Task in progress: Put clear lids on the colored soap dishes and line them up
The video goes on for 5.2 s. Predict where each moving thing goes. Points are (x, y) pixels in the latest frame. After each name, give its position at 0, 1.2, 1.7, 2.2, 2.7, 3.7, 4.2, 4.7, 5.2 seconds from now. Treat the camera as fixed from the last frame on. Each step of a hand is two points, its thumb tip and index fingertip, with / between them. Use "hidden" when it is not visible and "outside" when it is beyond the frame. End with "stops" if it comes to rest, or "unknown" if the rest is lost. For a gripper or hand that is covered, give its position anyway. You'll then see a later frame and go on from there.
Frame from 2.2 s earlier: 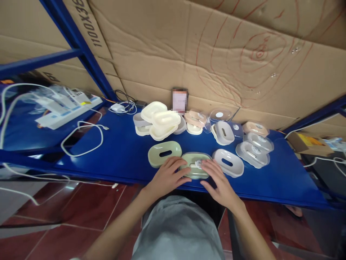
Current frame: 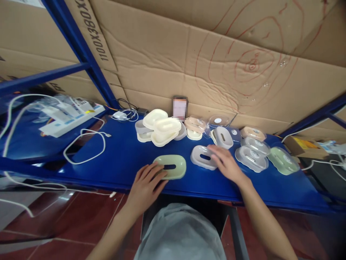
green slotted soap dish: (170, 167) (151, 159) (151, 159) (151, 159) (151, 159) (151, 159) (152, 158) (175, 161) (173, 161)
lavender slotted soap dish: (204, 157) (196, 158) (199, 163) (198, 169) (196, 167) (195, 168) (275, 186) (285, 178) (285, 178)
cream oval tray: (214, 136) (207, 170) (200, 174) hidden hidden hidden hidden hidden hidden
cream oval tray: (194, 135) (194, 135) (194, 135) (194, 135) (194, 135) (194, 135) (194, 135) (194, 135) (199, 146)
clear oval lid: (206, 129) (206, 129) (206, 129) (210, 131) (208, 152) (195, 166) (276, 184) (286, 176) (286, 176)
left hand: (164, 179)/(167, 174) (189, 170)/(193, 166) (192, 175)/(196, 169) (191, 179)/(194, 178) (188, 178)/(193, 160) (189, 178)/(192, 166) (156, 167)/(158, 160) (170, 173)/(176, 167) (169, 173)/(174, 168)
right hand: (213, 156)/(208, 147) (219, 176)/(212, 169) (208, 178)/(205, 169) (207, 138)/(212, 129) (216, 168)/(215, 154) (203, 184)/(200, 167) (280, 202)/(284, 186) (244, 170)/(241, 158) (200, 160)/(200, 155)

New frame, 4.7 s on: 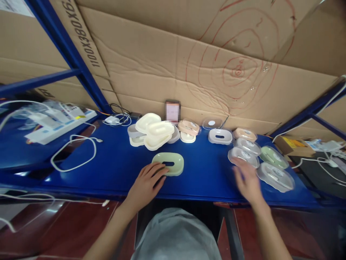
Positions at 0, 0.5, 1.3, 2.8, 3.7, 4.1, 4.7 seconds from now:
green slotted soap dish: (168, 164) (166, 165) (187, 168) (187, 171) stops
cream oval tray: (188, 138) (192, 148) (189, 180) hidden hidden hidden hidden
clear oval lid: (195, 129) (195, 129) (195, 129) (190, 167) (185, 168) stops
left hand: (163, 177)/(169, 171) (162, 177)/(167, 172) (185, 182)/(187, 174) (182, 185)/(185, 170) (179, 183)/(181, 173) stops
right hand: (235, 170)/(232, 159) (193, 162)/(193, 157) (197, 182)/(192, 172) (200, 183)/(195, 171) (195, 183)/(189, 172) (194, 184)/(190, 170) (193, 182)/(192, 162)

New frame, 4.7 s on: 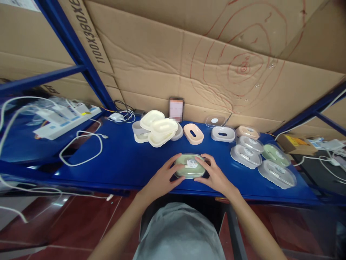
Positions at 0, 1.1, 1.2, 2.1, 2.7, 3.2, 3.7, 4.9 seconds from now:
green slotted soap dish: (190, 166) (258, 135) stops
lavender slotted soap dish: (223, 134) (223, 134) (223, 134) (223, 134) (223, 134) (223, 134) (220, 134) (191, 130)
peach slotted soap dish: (193, 134) (193, 134) (193, 134) (195, 147) (206, 157) (182, 169) (182, 170) (186, 169)
cream oval tray: (164, 126) (164, 126) (164, 126) (165, 126) (186, 171) (181, 181) hidden hidden
clear oval lid: (191, 164) (259, 133) stops
left hand: (182, 176)/(185, 168) (183, 175)/(186, 165) (183, 175)/(186, 165) (160, 138)/(160, 132) (173, 181)/(178, 174) (172, 180)/(178, 171) (171, 180)/(178, 170) (176, 179)/(180, 170)
right hand: (196, 178)/(196, 158) (223, 136)/(225, 127) (203, 142)/(202, 131) (195, 158)/(192, 151) (209, 170)/(206, 162) (189, 184)/(179, 176) (214, 132)/(216, 127) (210, 158)/(208, 150)

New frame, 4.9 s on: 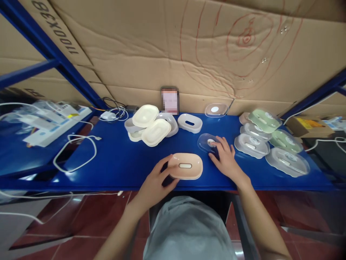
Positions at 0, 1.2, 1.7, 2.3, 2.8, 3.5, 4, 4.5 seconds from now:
lavender slotted soap dish: (190, 123) (190, 123) (190, 123) (189, 123) (195, 131) (185, 155) (185, 157) (185, 159)
peach slotted soap dish: (185, 166) (189, 164) (256, 134) (260, 135) stops
clear oval lid: (210, 143) (190, 162) (257, 132) (261, 132) stops
clear oval lid: (216, 110) (216, 110) (216, 110) (216, 110) (216, 110) (216, 110) (214, 109) (204, 128)
left hand: (176, 176)/(180, 166) (182, 175)/(183, 158) (180, 173)/(184, 160) (184, 161)/(189, 153) (163, 148)/(168, 144) (180, 169)/(182, 154) (178, 168)/(181, 156) (179, 170)/(178, 152)
right hand: (212, 150)/(210, 142) (197, 177)/(192, 161) (258, 143)/(268, 130) (196, 134)/(194, 128) (197, 137)/(195, 133) (189, 169)/(181, 164) (213, 114)/(217, 102) (205, 135)/(206, 124)

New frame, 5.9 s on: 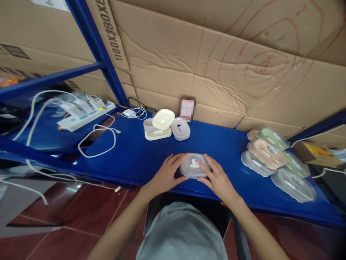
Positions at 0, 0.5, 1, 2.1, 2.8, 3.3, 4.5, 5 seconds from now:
lavender slotted soap dish: (194, 165) (194, 166) (222, 141) (227, 140) stops
lavender slotted soap dish: (153, 129) (153, 129) (153, 129) (153, 129) (165, 134) (215, 162) (218, 161) (211, 164)
cream oval tray: (163, 118) (163, 118) (164, 118) (197, 166) (204, 165) (209, 172) hidden hidden
cream oval tray: (158, 136) (158, 136) (158, 136) (165, 148) (169, 155) (169, 155) (171, 151) (166, 149)
clear oval lid: (194, 163) (194, 164) (223, 139) (227, 138) stops
left hand: (187, 177)/(189, 154) (188, 178)/(189, 156) (165, 131)/(166, 123) (159, 159)/(160, 155) (157, 140)/(158, 138) (199, 171)/(207, 169) (169, 154)/(169, 153) (164, 124)/(162, 121)
right hand: (200, 177)/(197, 161) (199, 178)/(196, 162) (209, 160)/(208, 145) (203, 180)/(198, 171) (206, 177)/(208, 168) (217, 177)/(213, 167) (217, 174)/(214, 165) (212, 179)/(213, 163)

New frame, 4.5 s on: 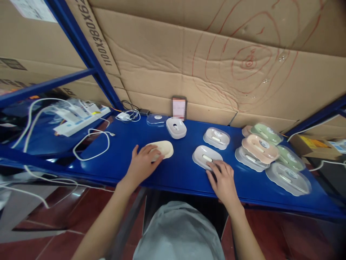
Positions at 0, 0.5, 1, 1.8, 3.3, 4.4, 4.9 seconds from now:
lavender slotted soap dish: (207, 157) (200, 161) (197, 162) (201, 163) (217, 139) stops
lavender slotted soap dish: (176, 128) (176, 128) (176, 128) (176, 128) (177, 165) (181, 170) (183, 169)
cream oval tray: (160, 150) (154, 148) (154, 148) (154, 148) (172, 177) hidden hidden
clear oval lid: (157, 119) (156, 120) (180, 144) (201, 160) (218, 136) stops
clear oval lid: hidden hidden hidden hidden (174, 130) (168, 147) (184, 165)
left hand: (161, 154)/(161, 153) (156, 125)/(155, 122) (172, 151)/(173, 148) (191, 170)/(196, 163) (170, 178)/(172, 163) (166, 157)/(165, 147) (179, 180)/(185, 168)
right hand: (209, 172)/(206, 162) (204, 177)/(204, 161) (204, 177)/(204, 162) (206, 176)/(208, 161) (187, 175)/(177, 170) (195, 181)/(193, 163) (192, 181)/(194, 162)

